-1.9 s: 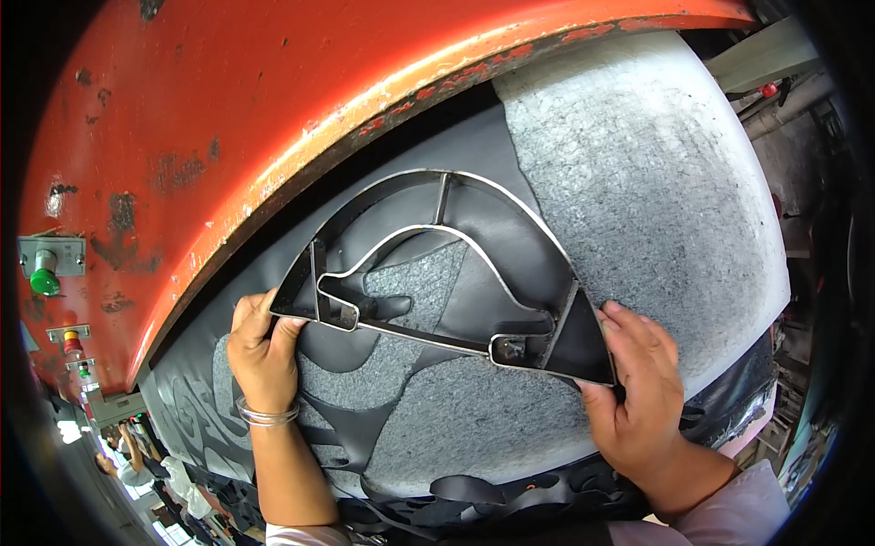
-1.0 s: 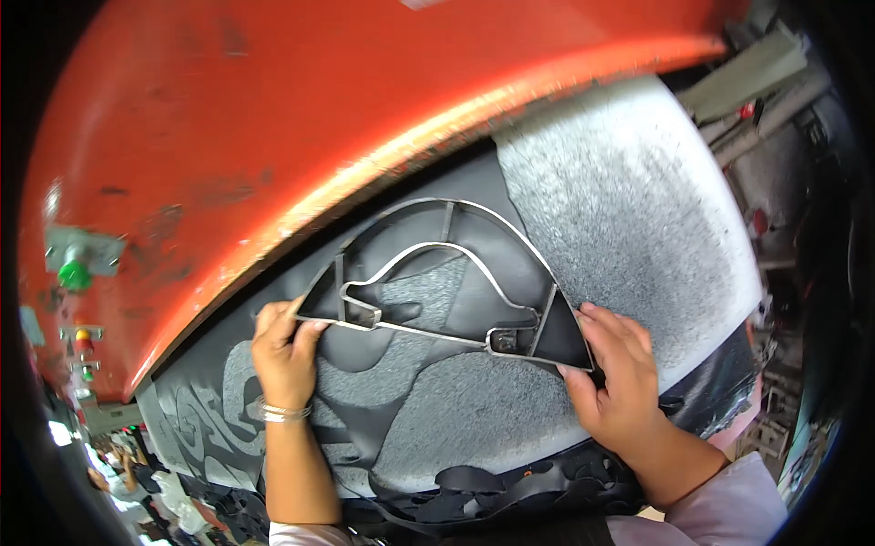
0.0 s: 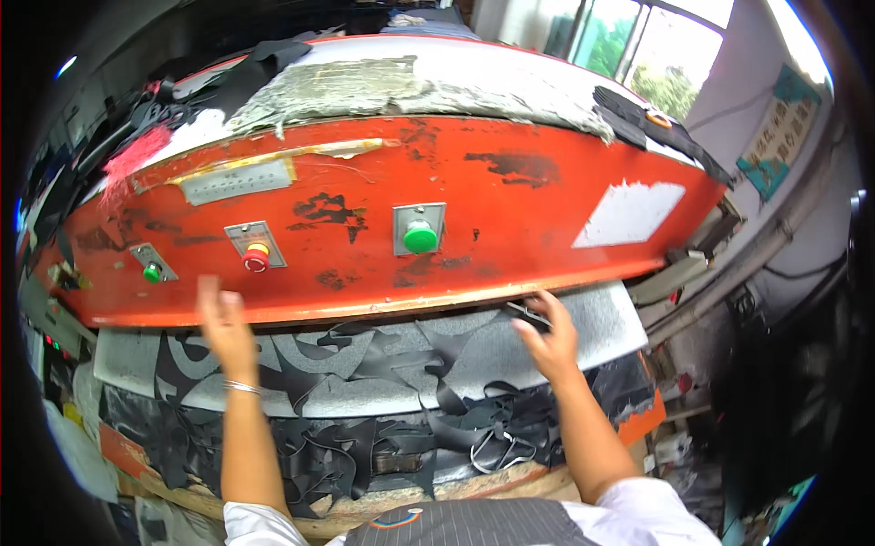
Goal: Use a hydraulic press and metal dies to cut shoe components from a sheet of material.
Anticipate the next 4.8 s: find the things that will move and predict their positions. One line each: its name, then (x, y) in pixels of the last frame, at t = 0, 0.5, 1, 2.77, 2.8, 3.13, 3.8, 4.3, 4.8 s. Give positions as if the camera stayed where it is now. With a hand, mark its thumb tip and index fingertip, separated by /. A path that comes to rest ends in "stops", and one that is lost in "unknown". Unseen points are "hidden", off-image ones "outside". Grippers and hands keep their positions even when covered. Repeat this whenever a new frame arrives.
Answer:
large arched metal cutting die: (520, 311) (542, 313) (542, 313) (595, 373) (591, 382) (555, 430) stops
curved black cut shoe piece: hidden hidden hidden (466, 315) (463, 317) (502, 346) (577, 413) (494, 435) (449, 395)
left hand: (228, 296)/(215, 283) (238, 379)/(231, 378) (401, 497)/(396, 488) (446, 314)/(454, 309) (442, 313)/(448, 309) (487, 350)/(496, 338) (545, 406)/(554, 394) (463, 406)/(476, 417) (406, 381)/(438, 400)
right hand: (511, 325)/(536, 290) (420, 421)/(426, 390) (450, 494)/(447, 478) (588, 409)/(599, 391) (588, 419)/(599, 401) (545, 351)/(545, 330) (516, 310)/(512, 282) (465, 392)/(477, 388) (449, 400)/(447, 408)

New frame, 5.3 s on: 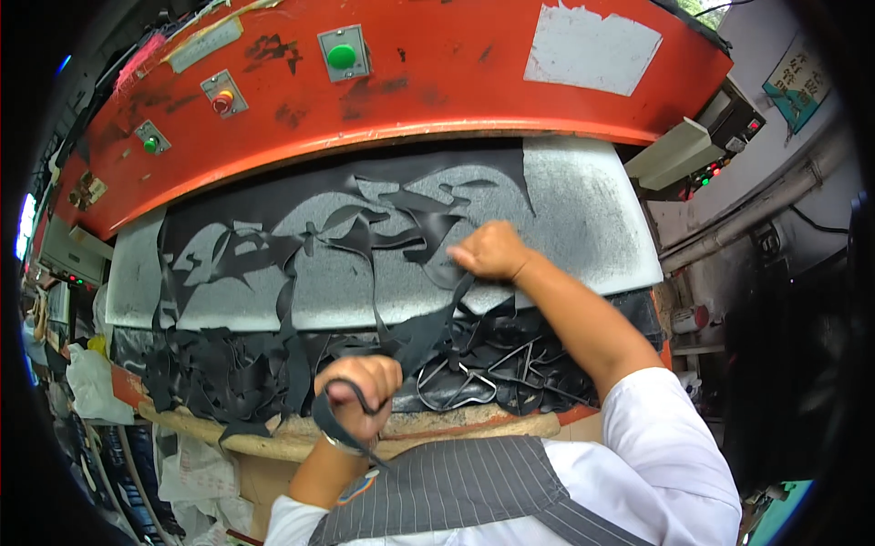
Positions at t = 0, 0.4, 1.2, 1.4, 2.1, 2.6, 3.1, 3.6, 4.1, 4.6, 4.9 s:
black material sheet with cutouts: (342, 229) (332, 228) (331, 235) (331, 230) (332, 230) (330, 230) (343, 226) (354, 219) (307, 255) (283, 247) (283, 247)
curved black cut shoe piece: (358, 409) (329, 385) (340, 307) (335, 315) (290, 355) hidden hidden hidden hidden hidden hidden
black scrap strip: hidden hidden hidden hidden hidden hidden (462, 350) (410, 416) (329, 417) (222, 472) (139, 440)
left hand: (323, 399)/(373, 410) (285, 339)/(319, 351) (291, 304)/(304, 293) (286, 309)/(292, 315) (318, 369)/(332, 385) (430, 300)/(427, 296) (476, 302)/(471, 312) (401, 384)/(405, 376) (362, 457)/(360, 452) (198, 460)/(202, 470) (197, 394)/(177, 373)
right hand: (449, 256)/(471, 260) (448, 257)/(467, 253) (431, 297)/(439, 293) (432, 300)/(443, 296) (437, 303)/(443, 297) (433, 281)/(436, 278) (443, 255)/(465, 262) (439, 258)/(453, 253) (349, 451)/(362, 438) (377, 407)/(408, 429) (362, 413)/(340, 346)

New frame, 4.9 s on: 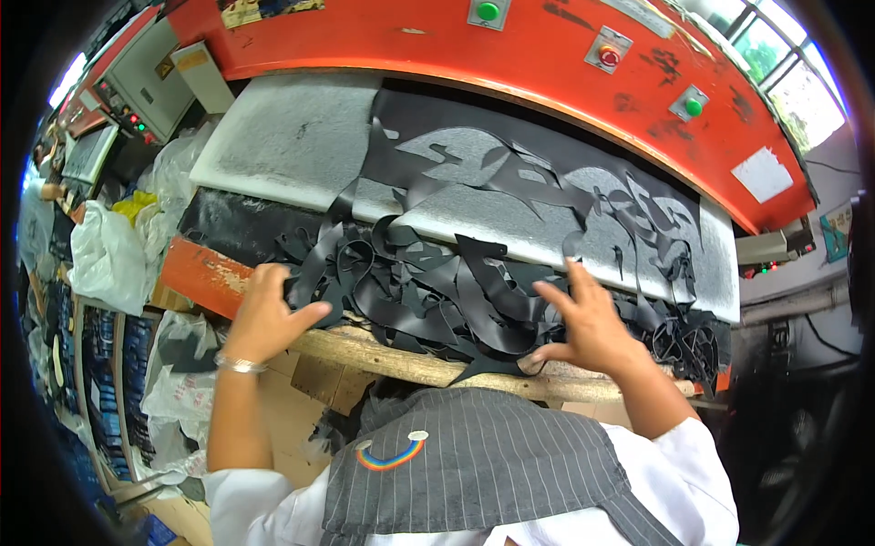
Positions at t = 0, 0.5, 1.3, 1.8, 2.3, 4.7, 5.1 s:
bunch of black cut shoe pieces: (485, 293) (538, 262) (391, 282) (439, 244) (300, 371) (594, 381) (370, 544)
jagged black offcut: (304, 280) (297, 270) (211, 329) (297, 375) hidden hidden hidden
left hand: (319, 306)/(286, 272) (323, 271)/(310, 261) (165, 324)/(152, 329) (257, 306)/(272, 284) (245, 355)/(260, 369) (609, 361)/(595, 343) (366, 537)/(355, 540)
right hand: (541, 355)/(545, 287) (581, 284)/(581, 284) (401, 304)/(412, 298) (445, 241)/(444, 224) (393, 421)/(360, 409) (616, 356)/(612, 361) (643, 273)/(643, 265)

